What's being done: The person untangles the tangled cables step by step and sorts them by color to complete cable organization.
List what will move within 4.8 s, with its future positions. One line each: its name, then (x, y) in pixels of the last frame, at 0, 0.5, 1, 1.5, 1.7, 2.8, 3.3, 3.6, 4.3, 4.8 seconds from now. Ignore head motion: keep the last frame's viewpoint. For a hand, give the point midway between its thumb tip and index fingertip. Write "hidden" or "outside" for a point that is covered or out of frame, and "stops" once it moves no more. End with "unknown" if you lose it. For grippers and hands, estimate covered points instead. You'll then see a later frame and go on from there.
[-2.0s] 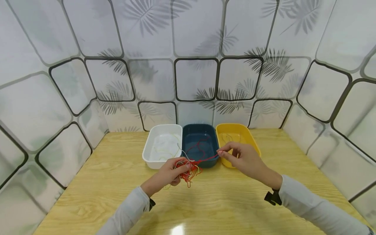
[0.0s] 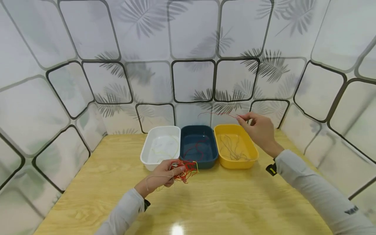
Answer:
tangled bundle of thin cables: (185, 170) (183, 170) (185, 169) (186, 169) (187, 168) (186, 181) (190, 174) stops
thin red cable: (217, 112) (205, 135) (198, 146) (198, 146) (198, 146) hidden hidden hidden hidden hidden
thin grey-white cable: (154, 177) (151, 176) (152, 175) (156, 174) (158, 173) (178, 175) (198, 144) (216, 137) (236, 140) (237, 145)
left hand: (185, 169) (183, 169) (186, 168) (187, 167) (188, 166) (193, 171) (190, 172) stops
right hand: (238, 120) (215, 138) (207, 149) (202, 149) (198, 152) (182, 176) (204, 146) (225, 130) (244, 137) (244, 140)

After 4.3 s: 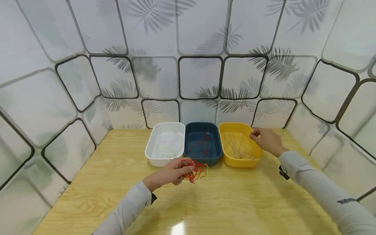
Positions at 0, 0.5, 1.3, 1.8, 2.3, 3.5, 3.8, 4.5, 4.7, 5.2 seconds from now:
thin grey-white cable: (241, 139) (242, 143) (237, 147) hidden hidden hidden hidden hidden hidden hidden
thin red cable: hidden hidden hidden hidden (201, 169) (219, 147) (226, 141) (245, 116) (235, 117) (209, 140)
right hand: (249, 136) (249, 139) (233, 140) (201, 170) (202, 166) (228, 140) (237, 133) (251, 124) (241, 125) (219, 142)

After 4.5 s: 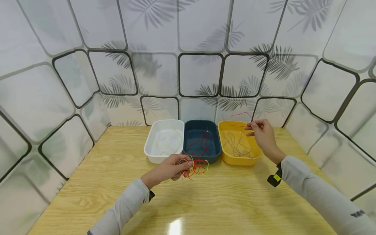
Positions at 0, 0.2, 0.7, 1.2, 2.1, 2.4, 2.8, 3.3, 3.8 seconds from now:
thin red cable: (245, 115) (235, 115) (209, 138) (205, 140) hidden hidden hidden hidden hidden
thin red cable: hidden hidden hidden hidden (206, 152) (207, 145) (214, 152) (225, 144) (224, 127)
right hand: (251, 122) (241, 123) (219, 140) (210, 146) (210, 150) (216, 145) (225, 142) (239, 130) (243, 122)

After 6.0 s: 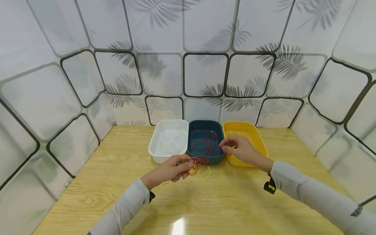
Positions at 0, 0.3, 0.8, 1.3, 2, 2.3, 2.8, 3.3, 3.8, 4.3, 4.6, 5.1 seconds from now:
tangled bundle of thin cables: (195, 166) (199, 166) (201, 169) (202, 175) (200, 178) (199, 176) (196, 176) (201, 176) (195, 175) (201, 173) (201, 173) (209, 175)
thin grey-white cable: hidden hidden hidden (201, 163) (208, 155) (211, 152) (236, 131) (203, 125) (237, 136) (242, 147) (239, 148) hidden
thin yellow cable: hidden hidden hidden hidden hidden (203, 162) (198, 163) (204, 163) (197, 161) (203, 160) (203, 160) (210, 162)
left hand: (192, 166) (196, 166) (200, 168) (201, 173) (199, 172) (198, 173) (194, 173) (199, 174) (194, 171) (198, 170) (199, 169) (207, 169)
right hand: (221, 147) (215, 156) (204, 162) (205, 165) (219, 149) (227, 137) (244, 122) (217, 122) (237, 124) (250, 147) (242, 147) (213, 157)

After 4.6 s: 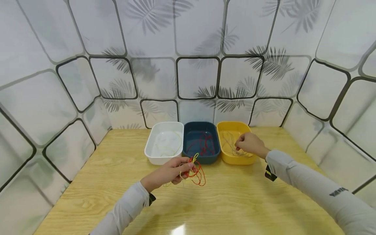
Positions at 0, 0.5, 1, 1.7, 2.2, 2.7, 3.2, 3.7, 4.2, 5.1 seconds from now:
tangled bundle of thin cables: (195, 171) (202, 173) (199, 169) (191, 169) (188, 173) (190, 175) (186, 175) (189, 176) (195, 174) (194, 177)
thin yellow cable: (195, 158) (202, 160) (204, 157) (210, 152) (213, 138) (178, 141) (173, 145) (166, 146) stops
left hand: (193, 168) (200, 167) (198, 165) (191, 165) (188, 168) (191, 171) (186, 170) (189, 171) (194, 169) (194, 172)
right hand: (235, 146) (206, 156) (212, 152) (228, 138) (232, 127) (190, 128) (180, 132) (184, 131) (194, 155) (204, 160)

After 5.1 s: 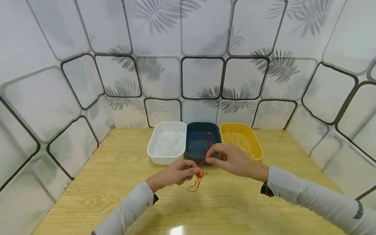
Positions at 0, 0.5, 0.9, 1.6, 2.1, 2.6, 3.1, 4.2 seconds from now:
tangled bundle of thin cables: (197, 178) (199, 168) (197, 169) (186, 191) (186, 191) (189, 193) (191, 192) (191, 176)
thin red cable: (203, 163) (208, 154) (215, 153) (216, 146) (220, 120) (212, 139) (210, 143) (208, 142)
left hand: (198, 173) (196, 170) (193, 168) (193, 165) (191, 184) (190, 196) (190, 196) (196, 170)
right hand: (208, 160) (219, 151) (229, 147) (233, 137) (229, 126) (221, 133) (218, 139) (209, 161)

